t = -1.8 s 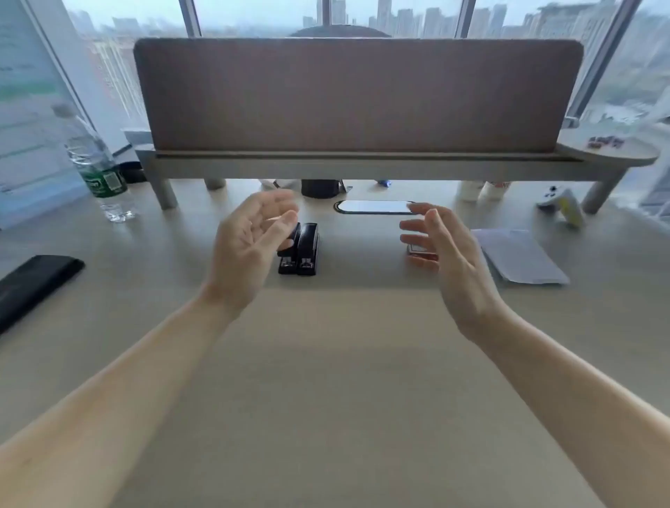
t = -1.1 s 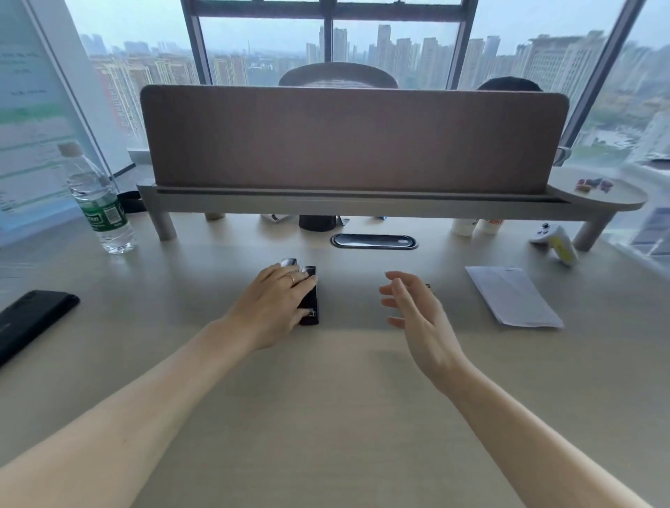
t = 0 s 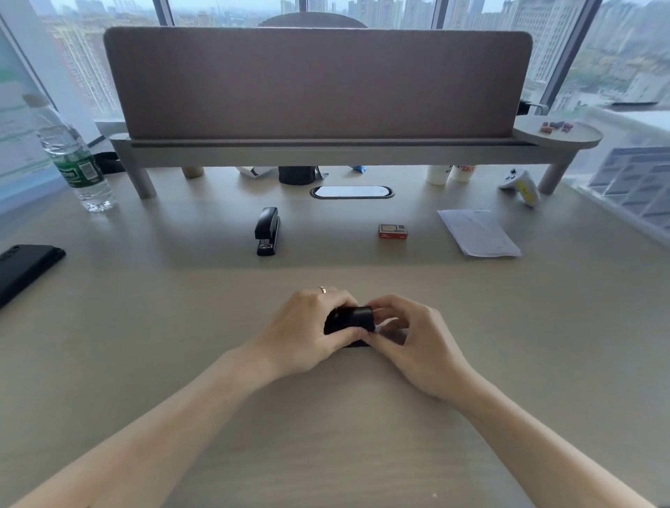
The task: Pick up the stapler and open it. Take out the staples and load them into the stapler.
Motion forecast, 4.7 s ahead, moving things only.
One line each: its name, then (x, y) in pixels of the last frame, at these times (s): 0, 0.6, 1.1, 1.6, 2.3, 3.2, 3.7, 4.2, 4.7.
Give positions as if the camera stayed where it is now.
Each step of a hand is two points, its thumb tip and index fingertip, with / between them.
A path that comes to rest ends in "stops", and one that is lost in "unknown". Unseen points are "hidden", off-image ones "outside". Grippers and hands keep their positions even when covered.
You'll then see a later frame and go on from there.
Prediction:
black stapler: (343, 324) (339, 318) (312, 326) (305, 327) (317, 322) (312, 334) stops
small red and white staple box: (393, 231) (393, 231) (393, 231) (393, 231) (392, 232) (362, 296) (358, 297) (356, 298) (351, 298)
left hand: (366, 331)/(359, 315) (351, 304)/(353, 291) (254, 297)/(256, 289) (238, 325)/(238, 307) (328, 335)/(324, 324) (343, 338)/(337, 310) (351, 308)/(351, 293) (348, 312)/(347, 285) (327, 313)/(328, 292)
right hand: (364, 335)/(365, 313) (361, 333)/(365, 318) (359, 333)/(360, 318) (360, 333)/(361, 317) (389, 240)/(395, 217) (364, 306)/(354, 284) (377, 308)/(364, 274) (369, 308)/(358, 283) (366, 310)/(357, 288)

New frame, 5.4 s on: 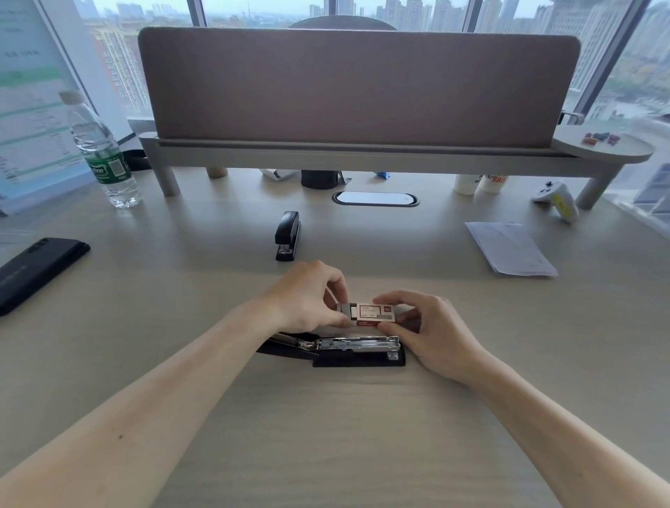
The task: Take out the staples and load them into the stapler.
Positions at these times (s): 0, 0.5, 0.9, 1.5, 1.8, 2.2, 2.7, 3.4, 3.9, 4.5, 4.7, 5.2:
black stapler: (327, 349) (327, 349) (327, 349) (327, 349) (327, 349) (353, 361) (361, 360) (359, 359) (354, 360) (352, 362) (352, 361) (360, 364)
small red and white staple box: (372, 313) (368, 314) (384, 327) stops
strip of silver staples: (344, 310) (347, 284) (371, 274) (375, 308) (375, 318) (374, 342) (380, 342) (381, 342) hidden hidden hidden hidden
left hand: (352, 323)/(344, 307) (345, 281)/(338, 280) (359, 274)/(364, 267) (370, 315)/(371, 305) (370, 324)/(374, 317) (369, 347)/(373, 340) (377, 349)/(380, 337) (376, 339)/(379, 339) (366, 337)/(397, 343) (368, 338)/(393, 347) (368, 335)/(397, 345) (365, 339)/(398, 338)
right hand: (383, 326)/(374, 305) (384, 321)/(378, 300) (380, 277)/(378, 275) (381, 312)/(382, 309) (399, 303)/(391, 307) (395, 358)/(397, 338) (397, 355)/(395, 342) stops

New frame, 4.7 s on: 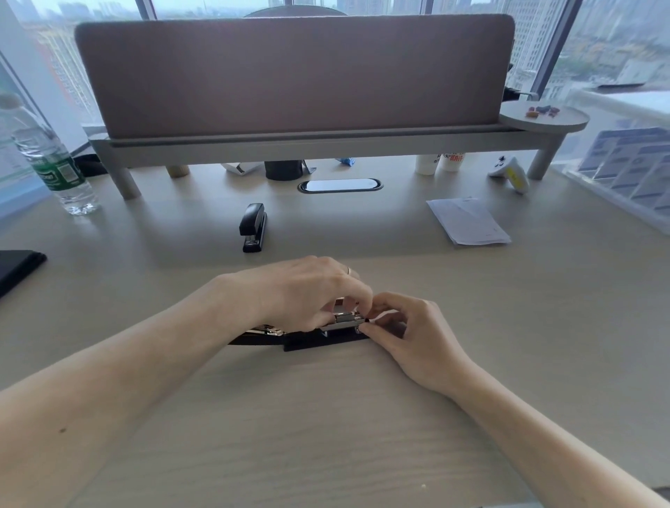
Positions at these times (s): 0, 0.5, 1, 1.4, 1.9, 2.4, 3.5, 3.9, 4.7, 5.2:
black stapler: (318, 336) (325, 338) (310, 332) (318, 336) (314, 329) (305, 303) (315, 316) (316, 322) stops
strip of silver staples: hidden hidden hidden hidden hidden hidden hidden hidden (346, 283) (362, 281)
left hand: (333, 311)/(360, 317) (330, 315)/(361, 310) (328, 341)/(334, 316) (325, 341)/(332, 323) (322, 332)/(352, 306) (314, 298)/(330, 264) (323, 272)/(341, 260) (326, 280)/(344, 269) (325, 285)/(340, 285) (329, 342)/(320, 314)
right hand: (363, 326)/(362, 318) (363, 326)/(362, 318) (382, 325)/(378, 321) (379, 330)/(376, 326) (348, 352)/(362, 334) (334, 340)/(348, 315) (320, 305)/(330, 282) (328, 305)/(331, 293) (347, 291)/(355, 285) (366, 288)/(366, 283)

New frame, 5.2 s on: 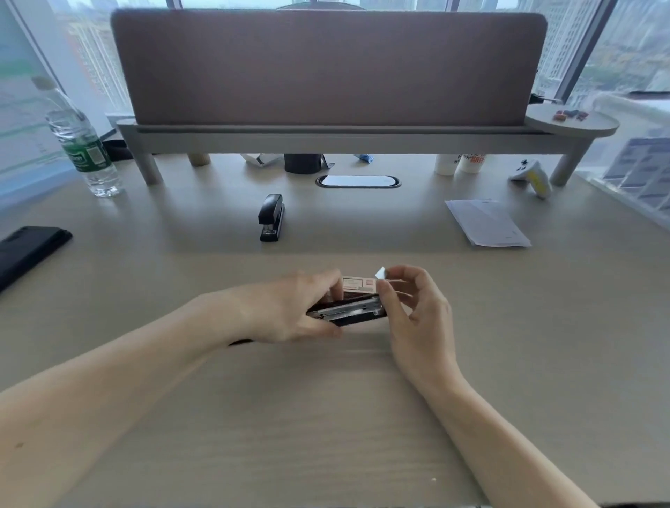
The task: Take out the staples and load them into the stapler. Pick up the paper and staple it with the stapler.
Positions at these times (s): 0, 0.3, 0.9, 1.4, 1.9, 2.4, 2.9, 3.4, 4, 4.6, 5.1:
black stapler: (330, 313) (332, 319) (343, 324) (348, 322) (346, 320) (344, 316) (327, 318) (326, 313) (354, 310) (349, 312) (358, 307)
strip of silver staples: (380, 273) (365, 287) (358, 290) (362, 306) (362, 307) hidden hidden hidden hidden hidden hidden
left hand: (344, 332)/(336, 304) (341, 329)/(332, 308) (359, 294)/(364, 292) (357, 311)/(360, 308) (353, 310)/(361, 305) (348, 323)/(341, 308) (308, 329)/(311, 290) (327, 301)/(330, 260) (360, 320)/(368, 283) (334, 295)/(343, 300) (373, 316)/(375, 287)
right hand: (384, 281)/(384, 276) (367, 294)/(370, 288) (368, 288)/(368, 293) (376, 317)/(371, 306) (377, 319)/(372, 307) (375, 318)/(372, 307) (375, 318)/(371, 306) (375, 320)/(373, 306) (394, 296)/(393, 274) (383, 286)/(383, 283) (483, 218)/(503, 215)

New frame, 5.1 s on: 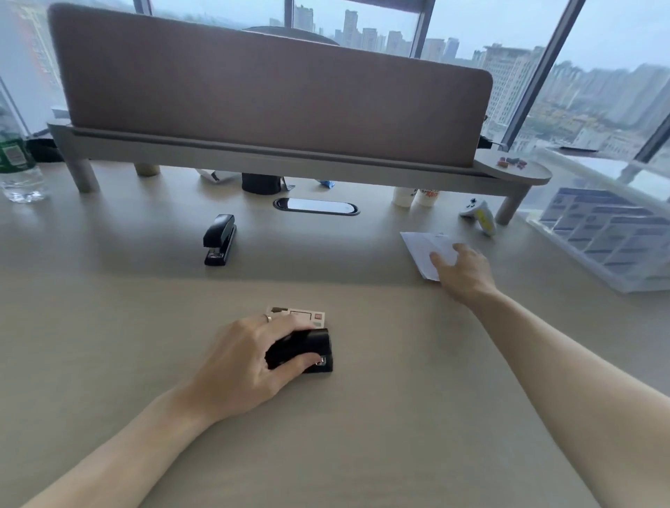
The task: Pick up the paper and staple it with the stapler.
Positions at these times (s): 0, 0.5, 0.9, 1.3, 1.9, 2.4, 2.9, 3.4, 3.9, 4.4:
black stapler: (299, 350) (302, 347) (286, 358) (286, 358) (296, 359) (293, 365) (302, 368) (304, 370) (306, 371) (310, 369)
white sheet of paper: (438, 255) (436, 251) (420, 232) (335, 333) (378, 366) (357, 397) (369, 409) stops
left hand: (316, 358)/(321, 325) (315, 355)/(318, 326) (306, 330)/(306, 310) (330, 284)/(328, 284) (313, 347)/(317, 329) (309, 357)/(320, 339) (320, 360)/(327, 345) (309, 314)/(318, 333) (343, 288)/(343, 279) (343, 294)/(335, 282)
right hand: (434, 254)/(453, 251) (444, 268)/(454, 263) (449, 252)/(438, 229) (363, 393)/(364, 319) (396, 357)/(386, 351) (380, 388)/(363, 385) (386, 381)/(372, 397) (387, 381)/(376, 398) (382, 381)/(373, 397) (383, 383)/(371, 393)

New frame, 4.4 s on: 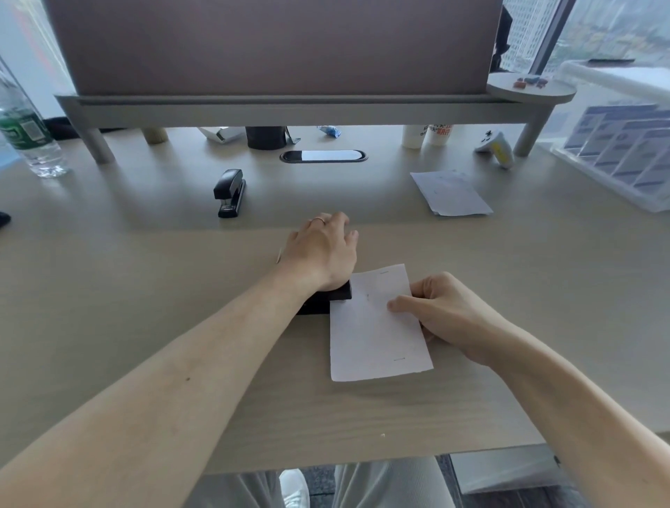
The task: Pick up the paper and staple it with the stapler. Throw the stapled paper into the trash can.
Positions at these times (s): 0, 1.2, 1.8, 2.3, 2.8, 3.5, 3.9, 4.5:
black stapler: (322, 299) (325, 307) (320, 294) (313, 290) (307, 288) (326, 299) stops
white sheet of paper: (377, 324) (376, 324) (377, 324) (377, 322) (391, 305) (402, 237) (467, 232) (442, 203)
left hand: (351, 230)/(343, 222) (349, 234)/(344, 239) (341, 210)/(344, 232) (325, 309)/(329, 279) (323, 300)/(322, 267) (361, 233)/(369, 244) (413, 228)/(424, 239) (393, 184)/(388, 200)
right hand: (393, 306)/(382, 316) (392, 304)/(380, 313) (397, 306)/(380, 314) (395, 304)/(381, 315) (410, 289)/(394, 291) (454, 236)/(443, 233) (485, 253)/(487, 241) (492, 217)/(483, 227)

